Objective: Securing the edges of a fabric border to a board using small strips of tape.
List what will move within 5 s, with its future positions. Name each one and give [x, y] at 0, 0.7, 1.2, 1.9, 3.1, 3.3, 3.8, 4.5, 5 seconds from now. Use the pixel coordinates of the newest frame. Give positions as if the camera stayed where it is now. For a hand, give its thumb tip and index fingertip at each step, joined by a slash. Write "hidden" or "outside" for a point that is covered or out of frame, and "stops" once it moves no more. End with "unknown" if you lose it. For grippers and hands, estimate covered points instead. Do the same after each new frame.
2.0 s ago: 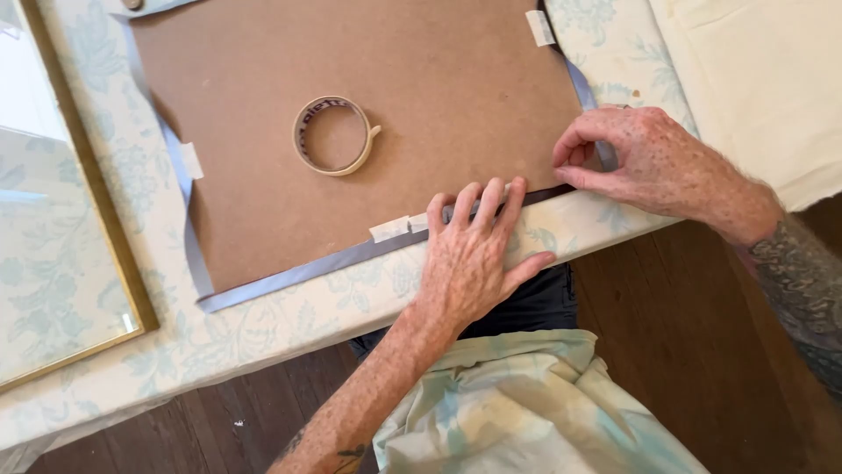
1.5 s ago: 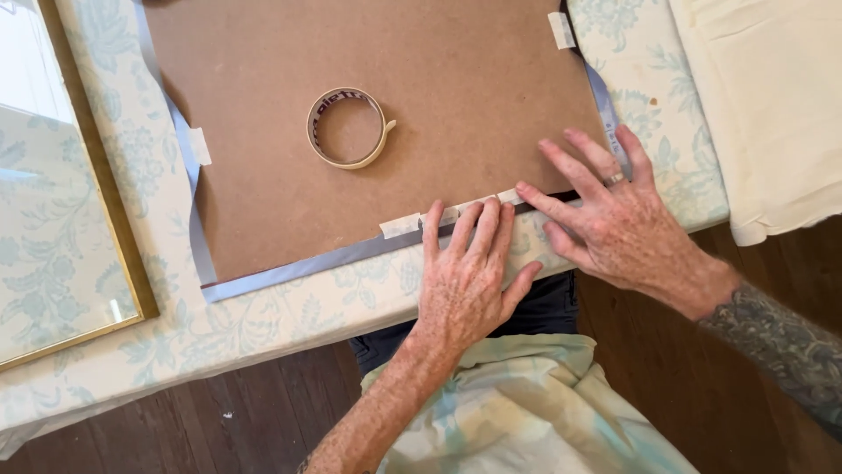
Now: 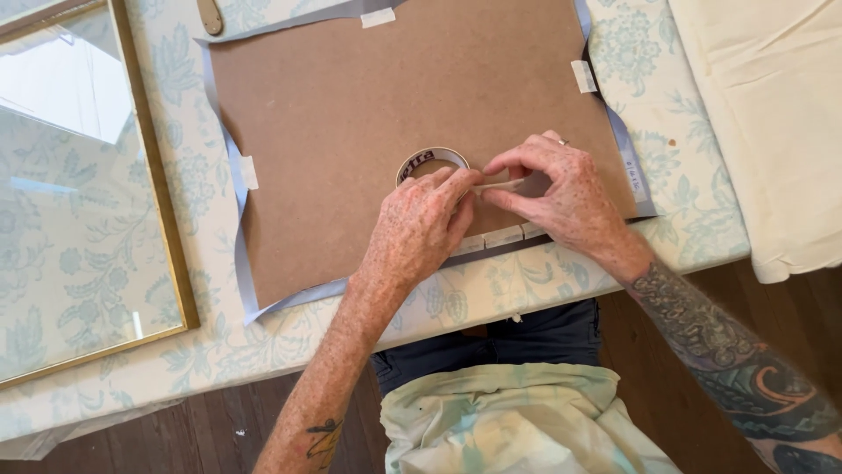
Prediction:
roll of masking tape: [433, 178] [415, 179] [394, 165] stops
small strip of masking tape: [497, 186] [457, 197] [519, 212] [599, 231] [600, 238] [596, 230] [578, 226] [572, 226] [570, 226]
left hand: [472, 197]/[479, 186] [441, 166]/[443, 160] [430, 173]/[440, 144] [588, 235]/[590, 212] [603, 244]/[590, 226] [586, 228]/[575, 231] [565, 221]/[554, 225] stops
right hand: [481, 195]/[487, 172] [470, 199]/[473, 196] [634, 270]/[638, 193] [610, 237]/[605, 225] [608, 243]/[617, 229] [603, 232]/[607, 217] [588, 226]/[595, 200] [582, 226]/[588, 199] [583, 227]/[587, 199]

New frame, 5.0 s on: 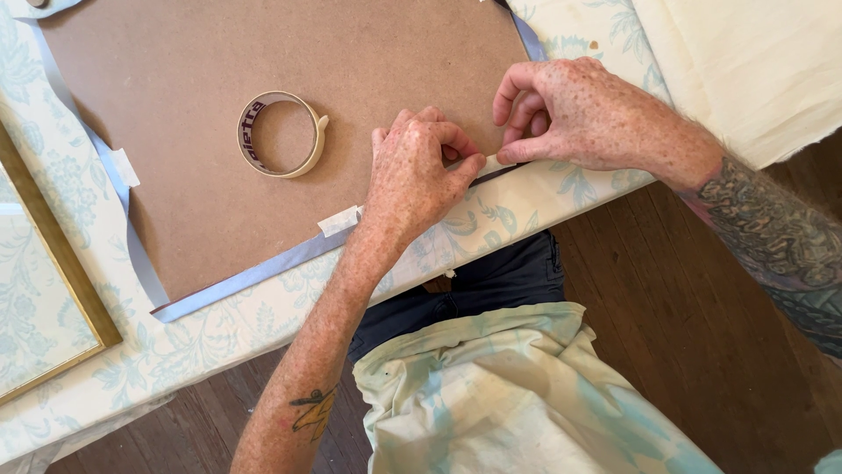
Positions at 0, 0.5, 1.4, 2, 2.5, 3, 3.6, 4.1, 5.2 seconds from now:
left hand: [481, 159]/[471, 167] [479, 158]/[472, 165] [487, 165]/[476, 170] [481, 168]/[479, 167] [474, 173]/[475, 168] [455, 161]/[466, 160] [475, 168]/[480, 174] stops
right hand: [504, 162]/[503, 129] [504, 160]/[506, 130] [508, 160]/[504, 130] [512, 163]/[503, 138] [506, 165]/[499, 146] [510, 163]/[524, 159] [514, 166]/[504, 146] [507, 167]/[525, 159] [500, 159]/[518, 137]

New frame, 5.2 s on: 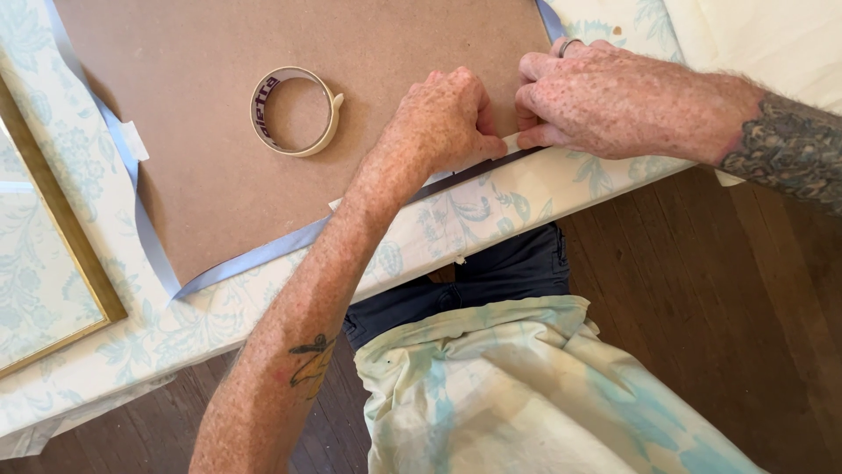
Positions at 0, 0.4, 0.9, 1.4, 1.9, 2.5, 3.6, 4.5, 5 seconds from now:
roll of masking tape: [295, 112] [295, 112] [295, 112] [295, 112] [295, 112] [295, 112] [295, 112] [301, 108] [299, 129]
left hand: [494, 151]/[479, 149] [496, 149]/[484, 141] [500, 152]/[487, 133] [498, 154]/[485, 135] [505, 161]/[475, 93] [499, 155]/[466, 132] [535, 223]/[500, 142] [332, 156]/[308, 111] [348, 148]/[350, 105]
right hand: [518, 143]/[537, 121] [518, 145]/[543, 122] [520, 147]/[545, 120] [518, 145]/[545, 126] [521, 144]/[544, 137] [534, 145]/[552, 96] [541, 190]/[533, 88] [349, 129]/[315, 71] [389, 128]/[373, 93]

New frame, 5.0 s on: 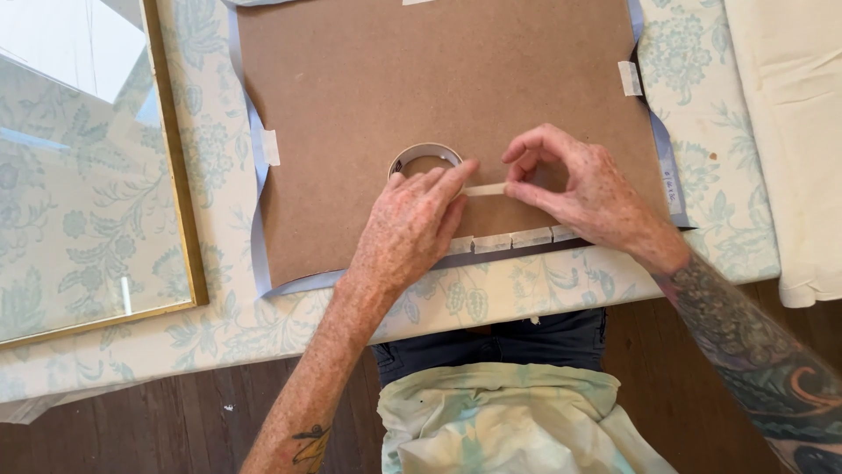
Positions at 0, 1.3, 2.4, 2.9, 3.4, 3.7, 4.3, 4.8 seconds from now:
small strip of masking tape: [485, 190] [486, 201] [691, 225] [668, 229] [660, 229] [656, 227] stops
left hand: [464, 200]/[479, 166] [470, 167]/[475, 171] [690, 236]/[697, 219] [668, 225]/[672, 194] [641, 221]/[659, 193] [637, 221]/[655, 193] [635, 223]/[651, 194] [631, 223]/[650, 192]
right hand: [509, 192]/[504, 162] [485, 200]/[488, 196] [700, 245]/[694, 224] [677, 225]/[680, 221] [673, 228]/[685, 209] [667, 230]/[685, 208] stops

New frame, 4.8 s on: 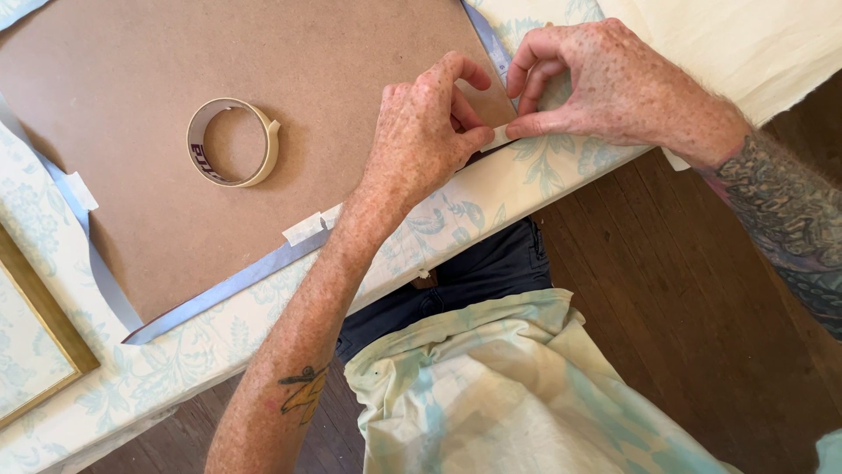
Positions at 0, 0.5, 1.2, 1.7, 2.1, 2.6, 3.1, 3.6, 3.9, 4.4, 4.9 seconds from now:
left hand: [481, 136]/[484, 95] [480, 137]/[484, 95] [479, 144]/[492, 102] [474, 146]/[493, 106] [484, 144]/[494, 107] [457, 151]/[484, 138] [463, 153]/[477, 133] [488, 135]/[479, 142] [484, 133]/[475, 137] [476, 130]/[469, 146] [496, 145]/[471, 124]
right hand: [509, 139]/[515, 101] [509, 136]/[509, 103] [510, 137]/[509, 103] [547, 130]/[511, 107] [520, 127]/[514, 107] [514, 149]/[520, 127] [513, 145]/[503, 126] [506, 148]/[529, 130] [510, 143]/[522, 130] [505, 141]/[524, 124] [501, 143]/[505, 115]

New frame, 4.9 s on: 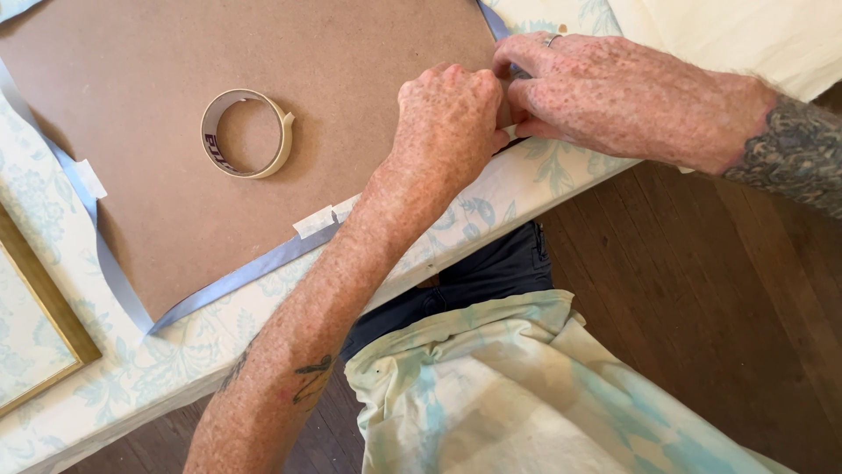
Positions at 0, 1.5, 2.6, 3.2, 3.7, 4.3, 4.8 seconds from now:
left hand: [506, 139]/[482, 117] [505, 139]/[497, 79] [501, 139]/[471, 70] [495, 138]/[469, 66] [498, 136]/[475, 52] [497, 136]/[476, 45] [498, 131]/[479, 42]
right hand: [515, 134]/[519, 106] [504, 125]/[531, 109] [530, 130]/[541, 62] [533, 112]/[550, 74] [553, 98]/[539, 90] [555, 140]/[531, 109] [511, 170]/[496, 132]

